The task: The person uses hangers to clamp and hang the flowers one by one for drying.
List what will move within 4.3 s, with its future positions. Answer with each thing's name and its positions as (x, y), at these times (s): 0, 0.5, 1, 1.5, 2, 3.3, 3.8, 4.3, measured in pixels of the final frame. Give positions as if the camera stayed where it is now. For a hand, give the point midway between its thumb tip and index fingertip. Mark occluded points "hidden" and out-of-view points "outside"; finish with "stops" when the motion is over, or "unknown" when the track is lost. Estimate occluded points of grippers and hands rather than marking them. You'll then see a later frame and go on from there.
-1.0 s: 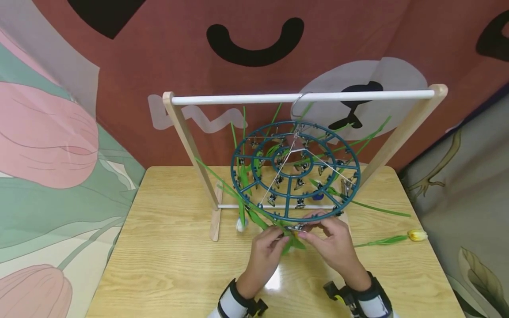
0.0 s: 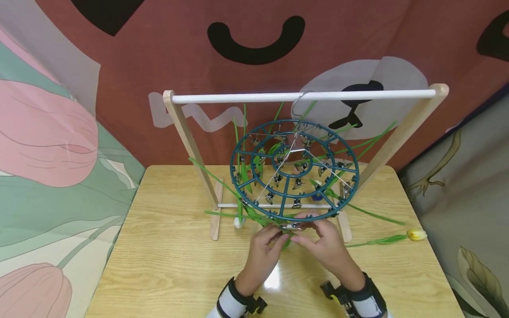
round teal clip hanger: (295, 169) (287, 166) (280, 164) (278, 164) (282, 167) (288, 169) stops
yellow tulip with green stem: (269, 223) (256, 220) (242, 210) (242, 209) (246, 209) (284, 237) stops
left hand: (292, 233) (277, 234) (258, 227) (256, 223) (261, 219) (262, 231) (262, 238) (269, 248)
right hand: (295, 229) (307, 240) (318, 237) (324, 237) (335, 237) (365, 238) (368, 239) (368, 246)

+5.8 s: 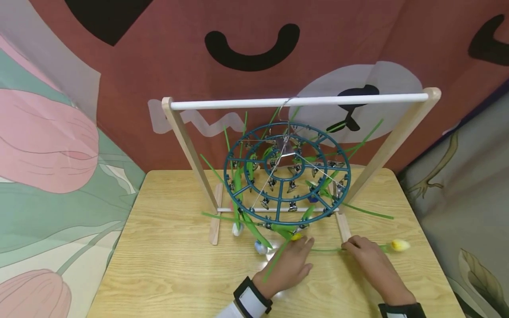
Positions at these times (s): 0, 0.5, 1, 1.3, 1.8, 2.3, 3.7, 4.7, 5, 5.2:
pale yellow tulip with green stem: (368, 248) (358, 247) (330, 245) (328, 241) (321, 244) (315, 247) (293, 243) (291, 234) stops
left hand: (315, 253) (312, 251) (296, 248) (290, 244) (284, 247) (289, 253) (310, 247) (312, 238) stops
right hand: (348, 250) (338, 251) (333, 246) (342, 244) (352, 248) (344, 248) (322, 215) (318, 232) (316, 236) (314, 237)

